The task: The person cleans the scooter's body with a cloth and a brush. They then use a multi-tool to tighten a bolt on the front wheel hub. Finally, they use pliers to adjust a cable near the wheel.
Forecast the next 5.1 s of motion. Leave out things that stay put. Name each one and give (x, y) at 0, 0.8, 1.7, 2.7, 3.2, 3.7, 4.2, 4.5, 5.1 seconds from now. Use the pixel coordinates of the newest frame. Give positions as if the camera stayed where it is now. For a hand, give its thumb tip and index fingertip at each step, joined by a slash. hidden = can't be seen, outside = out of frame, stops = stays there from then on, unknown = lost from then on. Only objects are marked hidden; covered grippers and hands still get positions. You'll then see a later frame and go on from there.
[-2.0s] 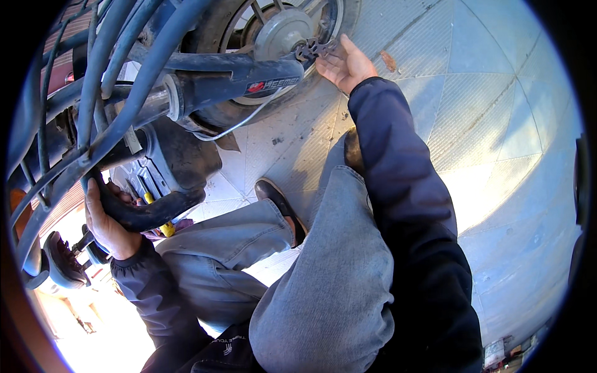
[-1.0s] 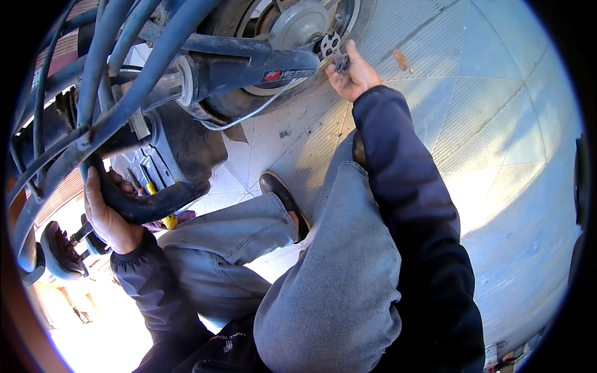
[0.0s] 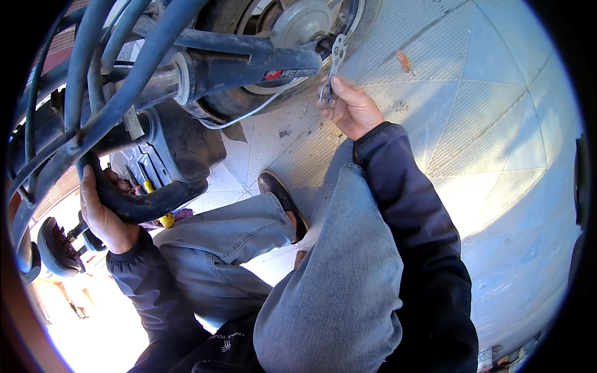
flat metal multi-tool wrench: (333, 69) (322, 62) (330, 53) (333, 51) (330, 51) (330, 51) (332, 50) (331, 49) (328, 52)
right hand: (337, 79)/(325, 82) (326, 66)/(306, 75) (333, 60)/(325, 63) (308, 76)/(320, 69) (304, 80)/(319, 83) (303, 77)/(318, 78) (304, 78)/(316, 75) (303, 77)/(316, 78) (301, 85)/(319, 91)

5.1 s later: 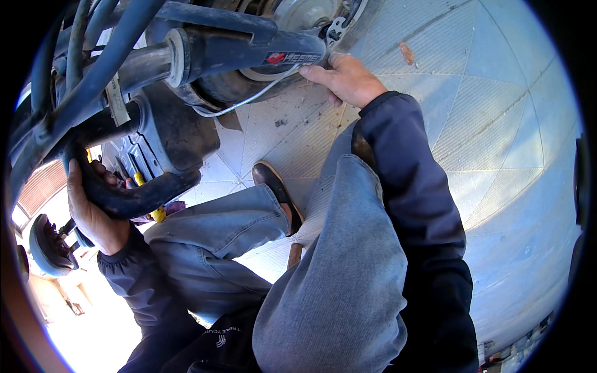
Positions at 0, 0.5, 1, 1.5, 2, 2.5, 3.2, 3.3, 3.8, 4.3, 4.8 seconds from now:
right hand: (304, 72)/(322, 79) (313, 60)/(329, 54) (313, 59)/(328, 54) (314, 66)/(330, 62) (307, 69)/(321, 78) (312, 66)/(330, 58) (328, 48)/(350, 42) (325, 49)/(345, 44) (316, 61)/(340, 54) (322, 52)/(339, 53) (321, 51)/(340, 49)

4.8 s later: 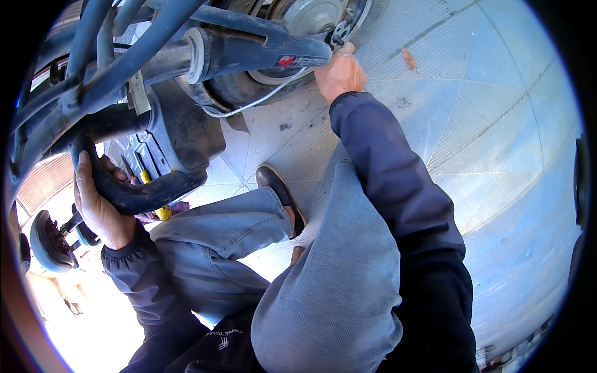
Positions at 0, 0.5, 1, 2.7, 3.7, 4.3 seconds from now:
right hand: (323, 57)/(341, 55) (328, 57)/(343, 54) (329, 59)/(342, 56) (366, 46)/(369, 48) (353, 55)/(362, 52) (317, 54)/(341, 52)

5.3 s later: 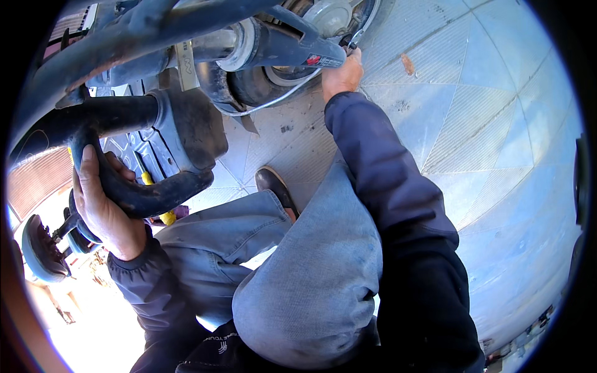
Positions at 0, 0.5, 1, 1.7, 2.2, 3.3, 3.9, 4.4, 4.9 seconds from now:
flat metal multi-tool wrench: (355, 40) (356, 57) (367, 69) (367, 75) (381, 74) (384, 75) (356, 71) (342, 63) (342, 50)
right hand: (331, 50)/(342, 51) (343, 65)/(350, 69) (370, 50)/(382, 46) (380, 70)/(377, 61) (390, 79)/(389, 77) (377, 87)/(385, 82) (352, 79)/(362, 63) (341, 62)/(340, 57) (341, 59)/(348, 46)

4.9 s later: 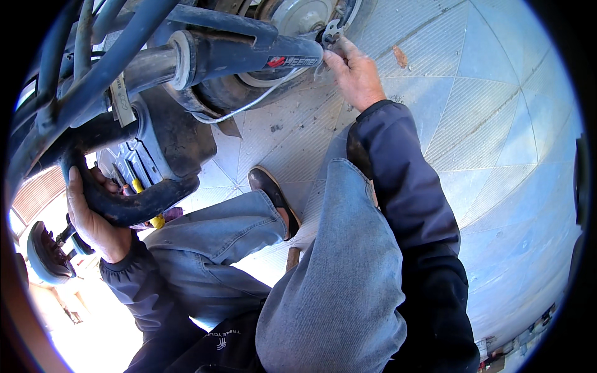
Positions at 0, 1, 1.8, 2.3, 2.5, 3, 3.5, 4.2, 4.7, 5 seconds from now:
flat metal multi-tool wrench: (327, 45) (333, 34) (333, 39) (331, 41) (330, 40) (331, 33) stops
left hand: (70, 175)/(86, 163) (70, 175)/(83, 161) (70, 177)/(83, 162) (69, 178)/(82, 159) (69, 177)/(82, 160) (69, 177)/(84, 160) (71, 175)/(85, 161) (79, 170)/(88, 164) stops
right hand: (325, 55)/(334, 41) (312, 59)/(327, 54) (309, 68)/(325, 58) (309, 73)/(326, 67) (311, 69)/(328, 62) (311, 51)/(326, 54) (314, 49)/(329, 49) (320, 44)/(333, 45) (317, 47)/(331, 46) (316, 49)/(328, 46)

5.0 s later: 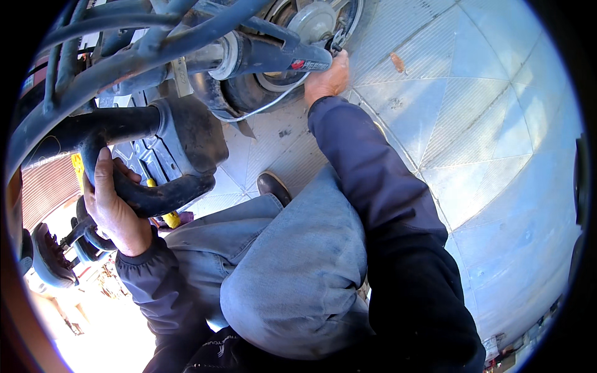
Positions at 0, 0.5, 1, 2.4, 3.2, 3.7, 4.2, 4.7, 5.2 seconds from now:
left hand: (100, 154)/(112, 155) (98, 154)/(110, 153) (99, 155)/(111, 153) (191, 60)/(170, 15) (217, 25)/outside (211, 22)/outside (218, 18)/outside (215, 19)/outside (214, 21)/outside
right hand: (321, 56)/(331, 53) (320, 50)/(332, 52) (321, 56)/(332, 48) (325, 48)/(335, 49) (336, 47)/(343, 47) (315, 62)/(332, 58) (320, 67)/(343, 47) (325, 61)/(338, 52) (322, 62)/(337, 54)

